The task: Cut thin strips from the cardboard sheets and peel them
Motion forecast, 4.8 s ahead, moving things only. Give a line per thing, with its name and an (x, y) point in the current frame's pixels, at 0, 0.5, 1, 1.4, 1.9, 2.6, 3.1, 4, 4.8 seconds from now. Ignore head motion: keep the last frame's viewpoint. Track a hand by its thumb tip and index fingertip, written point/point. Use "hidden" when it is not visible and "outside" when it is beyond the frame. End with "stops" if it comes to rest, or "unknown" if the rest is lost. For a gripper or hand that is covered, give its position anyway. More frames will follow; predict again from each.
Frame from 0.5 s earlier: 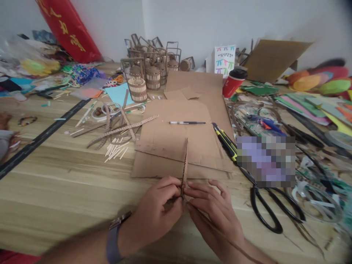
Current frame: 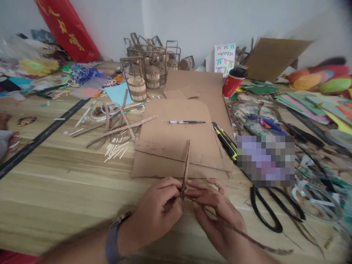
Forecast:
left hand: (177, 198)/(180, 209) (182, 198)/(181, 205) (177, 197)/(179, 207) (178, 197)/(179, 208) (178, 196)/(177, 209) (184, 200)/(178, 210) (178, 197)/(176, 210) stops
right hand: (196, 201)/(194, 208) (198, 202)/(200, 213) (195, 199)/(194, 207) (200, 198)/(199, 203) (192, 198)/(189, 202) (197, 202)/(196, 208) (195, 201)/(192, 206) (193, 201)/(193, 208) (191, 202)/(190, 206)

